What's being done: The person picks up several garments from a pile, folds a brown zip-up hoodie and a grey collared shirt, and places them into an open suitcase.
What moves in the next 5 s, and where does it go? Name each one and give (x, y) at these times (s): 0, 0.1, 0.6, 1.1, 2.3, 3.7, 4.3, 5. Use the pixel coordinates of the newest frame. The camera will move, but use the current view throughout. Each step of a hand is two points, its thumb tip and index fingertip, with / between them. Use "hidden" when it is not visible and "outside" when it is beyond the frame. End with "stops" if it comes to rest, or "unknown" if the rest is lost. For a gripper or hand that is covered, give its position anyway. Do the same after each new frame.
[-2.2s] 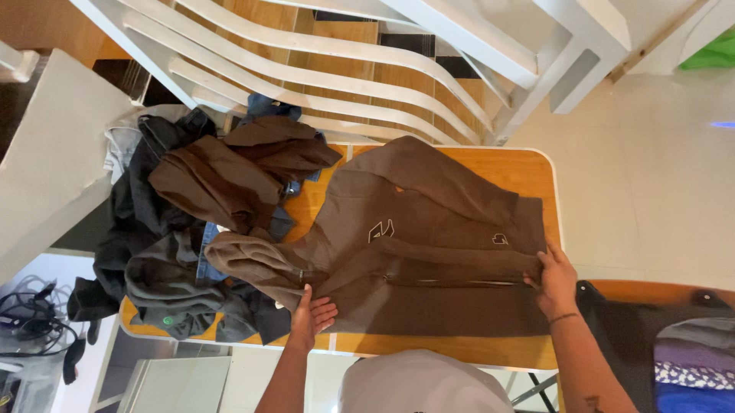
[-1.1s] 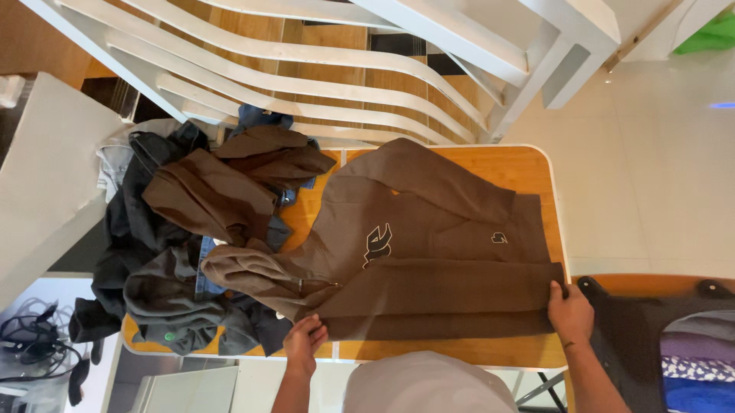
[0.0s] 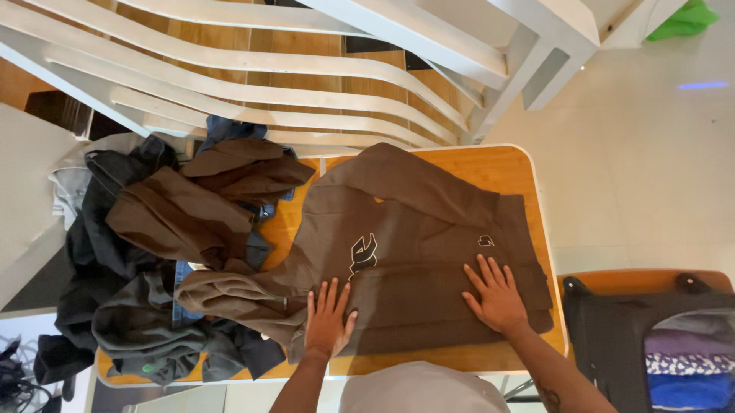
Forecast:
brown zip-up hoodie: (400, 259) (399, 260) (399, 256) (397, 257) (398, 280) (385, 304) (394, 298) (403, 295)
left hand: (354, 313)/(347, 285) (348, 311)/(339, 284) (372, 262)/(364, 250) (390, 240)/(400, 237) (261, 311)/(276, 291) outside (230, 396)/(252, 394) (370, 284)/(352, 260)
right hand: (466, 294)/(467, 265) (469, 292)/(473, 263) (471, 209)/(488, 213) (414, 260)/(415, 265) (504, 227)/(511, 216) (512, 273)/(512, 259) (514, 299)/(519, 284) (479, 278)/(491, 249)

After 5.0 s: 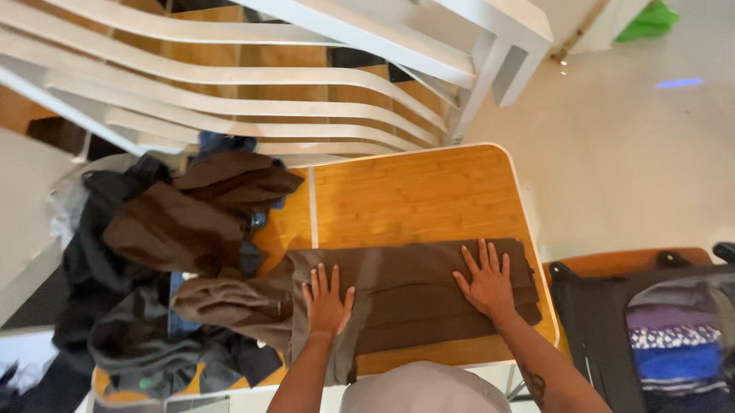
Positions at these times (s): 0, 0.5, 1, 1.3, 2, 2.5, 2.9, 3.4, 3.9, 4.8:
brown zip-up hoodie: (385, 296) (384, 284) (380, 280) (369, 278) (366, 278) (362, 282) (363, 280) (364, 281) (374, 278) (369, 276)
left hand: (351, 287)/(333, 265) (353, 277)/(336, 254) (333, 298)/(310, 273) (310, 370)/(279, 355) (324, 400)/(312, 397) (297, 399)/(307, 384) (307, 329)/(312, 313) (331, 281)/(320, 263) (308, 307)/(297, 292) (305, 294)/(299, 297)
right hand: (456, 274)/(466, 245) (461, 259)/(468, 232) (455, 256)/(458, 232) (380, 325)/(368, 302) (351, 357)/(333, 342) (344, 357)/(332, 341) (367, 305)/(363, 314) (364, 339)/(374, 305) (360, 347)/(340, 333) (456, 235)/(455, 231)

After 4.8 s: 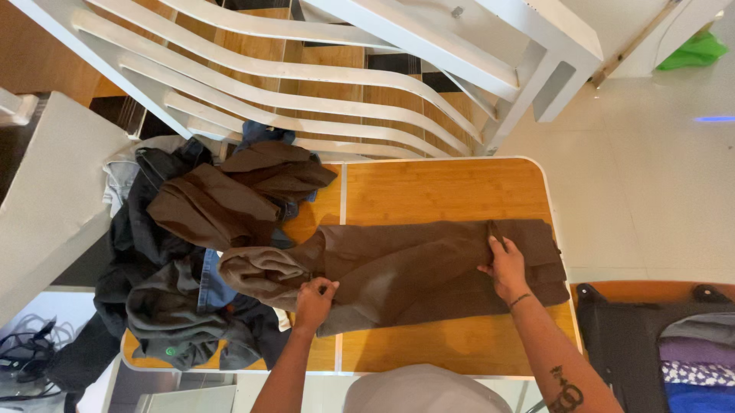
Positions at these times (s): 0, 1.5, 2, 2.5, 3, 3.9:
brown zip-up hoodie: (402, 273) (397, 277) (400, 273) (443, 273) (406, 270) (397, 276)
left hand: (337, 285)/(330, 287) (351, 285)/(333, 262) (408, 312)/(395, 274) (449, 318)/(435, 276) (393, 262)/(402, 256) (345, 284)/(339, 259)
right hand: (493, 239)/(491, 237) (523, 263)/(575, 264) (519, 258)/(537, 256) (572, 249)/(592, 244) (434, 269)/(448, 251) (382, 300)/(390, 269)

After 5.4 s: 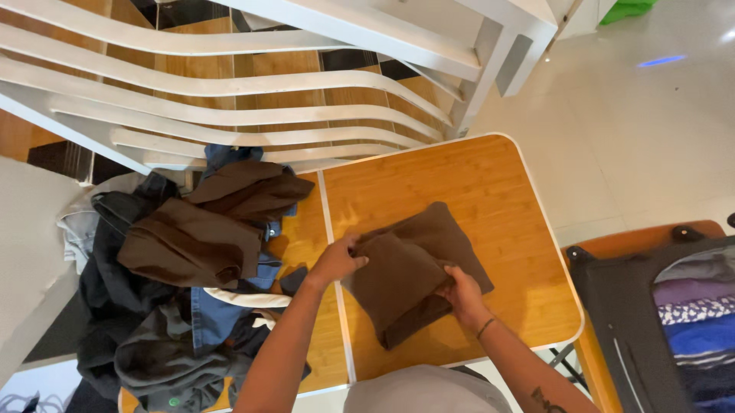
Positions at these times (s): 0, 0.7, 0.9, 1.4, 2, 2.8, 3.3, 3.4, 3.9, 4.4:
brown zip-up hoodie: (413, 273) (430, 265) (430, 264) (430, 260) (421, 267) (419, 272) (414, 266) (408, 271) (411, 280) (461, 300)
left hand: (363, 259)/(359, 233) (406, 258)/(401, 243) (408, 259)/(406, 246) (388, 268)/(342, 257) (385, 263)/(379, 258) (387, 267)/(388, 253) (346, 275)/(367, 254) (347, 275)/(354, 258) (376, 260)/(366, 256) (412, 272)/(422, 259)
right hand: (449, 267)/(433, 266) (460, 266)/(465, 239) (418, 288)/(411, 264) (440, 263)/(449, 228) (443, 279)/(491, 250) (445, 290)/(461, 273) (469, 310)/(478, 278) (477, 303)/(473, 283) (456, 302)/(457, 287) (508, 344)/(506, 314)

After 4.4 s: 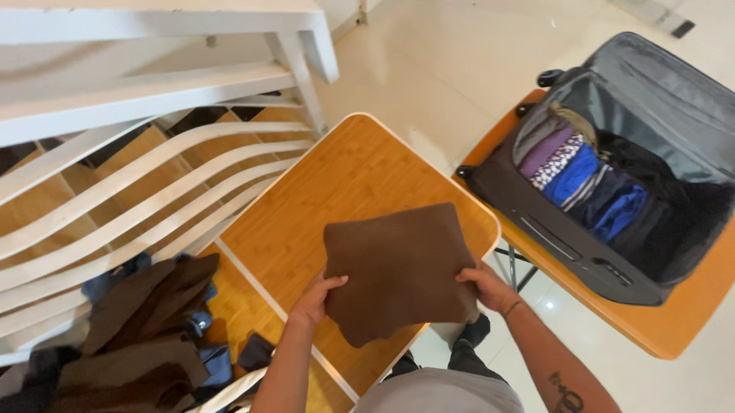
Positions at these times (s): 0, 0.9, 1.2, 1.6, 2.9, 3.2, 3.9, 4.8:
brown zip-up hoodie: (399, 272) (577, 132) (572, 134) (551, 131) (545, 154) (549, 150) (570, 128) (570, 128)
left hand: (346, 277)/(351, 259) (546, 167)/(534, 146) (556, 165)/(551, 145) (530, 154)/(526, 147) (573, 186)/(543, 123) (571, 194)/(546, 131) (436, 314)/(395, 322) outside
right hand: (460, 277)/(447, 253) (677, 85)/(645, 73) (664, 71)/(632, 63) (632, 78)/(612, 67) (550, 124)/(551, 97) (571, 135)/(581, 107) (510, 170)/(510, 132) (333, 340)/(316, 313)

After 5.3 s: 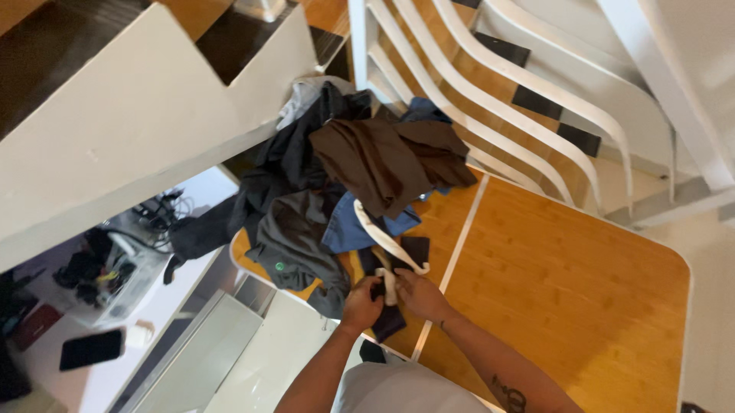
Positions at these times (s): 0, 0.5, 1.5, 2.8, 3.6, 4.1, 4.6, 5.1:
grey collared shirt: (296, 247) (298, 257) (414, 251) (626, 300) (659, 273) (630, 269) outside outside
left hand: (381, 296)/(378, 278) (287, 282)/(261, 285) (440, 310)/(447, 290) (595, 218)/(600, 211) (644, 184)/(650, 178) (667, 144)/(692, 135) outside (720, 151)/outside
right hand: (399, 289)/(397, 269) (404, 306)/(400, 284) (429, 313)/(453, 262) outside outside outside outside outside

